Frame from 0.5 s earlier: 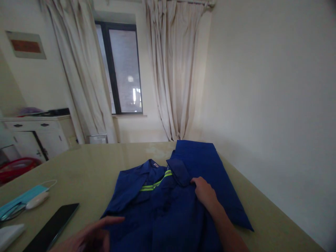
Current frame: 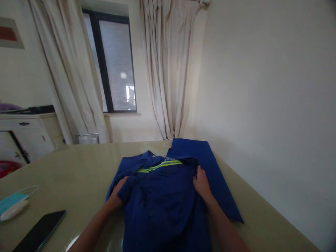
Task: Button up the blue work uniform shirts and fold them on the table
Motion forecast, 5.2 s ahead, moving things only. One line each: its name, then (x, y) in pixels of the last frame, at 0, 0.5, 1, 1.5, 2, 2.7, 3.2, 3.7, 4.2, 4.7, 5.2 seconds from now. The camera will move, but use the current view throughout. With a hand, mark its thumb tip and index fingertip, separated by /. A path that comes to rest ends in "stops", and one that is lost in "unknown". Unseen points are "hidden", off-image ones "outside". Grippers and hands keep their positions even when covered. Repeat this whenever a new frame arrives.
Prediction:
blue work shirt with yellow stripes: (162, 200) (149, 201) (147, 199) (145, 188) (142, 185) (141, 186) (142, 185) (142, 185) (142, 189) (146, 190) (146, 189)
left hand: (135, 184)/(135, 183) (112, 217)/(115, 210) (151, 201)/(151, 182) (142, 185)/(143, 189) (150, 186)/(148, 194) (156, 191)/(148, 201) (153, 187)/(152, 199) (156, 192)/(159, 191) (162, 234)/(169, 234) (155, 197)/(152, 205) (156, 192)/(154, 199)
right hand: (194, 178)/(194, 164) (164, 197)/(167, 178) (165, 193)/(166, 178) (157, 217)/(154, 194) (158, 207)/(155, 193) (154, 205)/(152, 206) (155, 202)/(158, 197) (159, 200)/(156, 187) (155, 207)/(153, 198) (156, 217)/(153, 209) (157, 205)/(156, 207)

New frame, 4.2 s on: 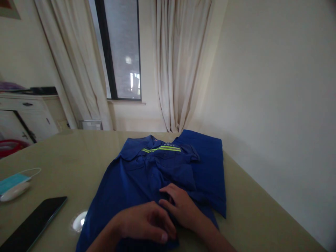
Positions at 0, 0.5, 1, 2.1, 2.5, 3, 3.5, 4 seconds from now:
blue work shirt with yellow stripes: (148, 182) (151, 183) (151, 182) (152, 184) (154, 184) (155, 186) stops
left hand: (171, 237)/(177, 234) (161, 191)/(157, 198) (162, 187)/(160, 194) (159, 185)/(156, 183) (162, 183)/(160, 188) (164, 186)/(161, 192) (163, 185)/(160, 193) (160, 193)/(162, 190)
right hand: (161, 202)/(158, 192) (162, 211)/(158, 203) (163, 199)/(161, 201) (164, 195)/(156, 192) (164, 195)/(159, 191) (166, 192)/(162, 192) (165, 192)/(162, 194) (166, 186)/(168, 185)

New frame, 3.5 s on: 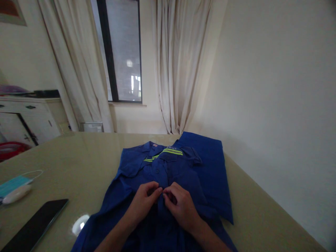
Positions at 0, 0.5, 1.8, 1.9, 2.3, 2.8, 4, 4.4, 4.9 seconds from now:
blue work shirt with yellow stripes: (156, 188) (156, 189) (157, 195) (157, 195) (158, 195) (158, 196) (158, 198) (158, 197) (160, 199)
left hand: (164, 188)/(160, 196) (161, 196)/(163, 193) (163, 189)/(164, 185) (164, 188)/(164, 185) (164, 185)/(163, 194) (165, 187)/(163, 192) (167, 197)/(168, 194) (167, 223)/(175, 217) (162, 190)/(163, 192)
right hand: (165, 194)/(163, 196) (167, 189)/(168, 188) (166, 197)/(163, 199) (167, 195)/(164, 197) (168, 191)/(164, 193) (166, 193)/(162, 196) (165, 192)/(169, 187) (168, 192)/(163, 186) (167, 192)/(166, 193)

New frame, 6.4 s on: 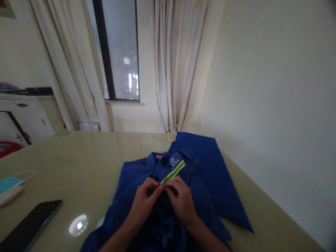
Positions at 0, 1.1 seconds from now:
left hand: (164, 186)/(163, 191) (139, 181)/(146, 182)
right hand: (167, 187)/(165, 191) (185, 173)/(184, 173)

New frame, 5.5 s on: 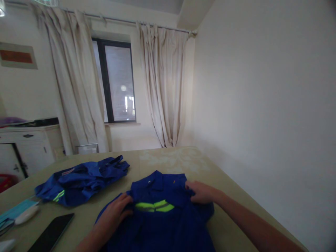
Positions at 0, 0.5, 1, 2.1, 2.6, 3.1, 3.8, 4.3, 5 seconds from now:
blue work shirt with yellow stripes: (159, 216) (166, 180) (170, 209) (163, 194) (163, 192) (161, 190) (161, 187) stops
left hand: (128, 210)/(133, 204) (134, 193)/(136, 196) unknown
right hand: (194, 198)/(186, 189) (190, 209)/(184, 187) outside (171, 186)/(171, 178) (178, 177)/(177, 180) (165, 207)/(175, 211) (168, 190)/(174, 200) (168, 190)/(168, 181) (167, 195)/(166, 193)

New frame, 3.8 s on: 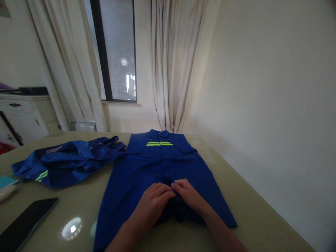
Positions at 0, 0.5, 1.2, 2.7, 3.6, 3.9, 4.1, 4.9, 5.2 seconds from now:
blue work shirt with yellow stripes: (162, 178) (162, 177) (162, 178) (164, 185) (163, 184) (163, 183) (163, 183) (164, 184) (164, 186)
left hand: (168, 196)/(176, 196) (158, 193)/(167, 190) (161, 186)/(167, 183) (156, 196)/(166, 188) (166, 186)/(167, 186) (166, 182)/(165, 181) (166, 183)/(165, 179) (165, 187)/(166, 177) (166, 197)/(165, 180)
right hand: (170, 182)/(176, 194) (171, 182)/(171, 172) (168, 188)/(168, 185) (168, 195)/(166, 183) (170, 191)/(168, 188) (169, 189)/(167, 187) (170, 186)/(167, 188) (172, 187)/(170, 184) (174, 181)/(168, 181)

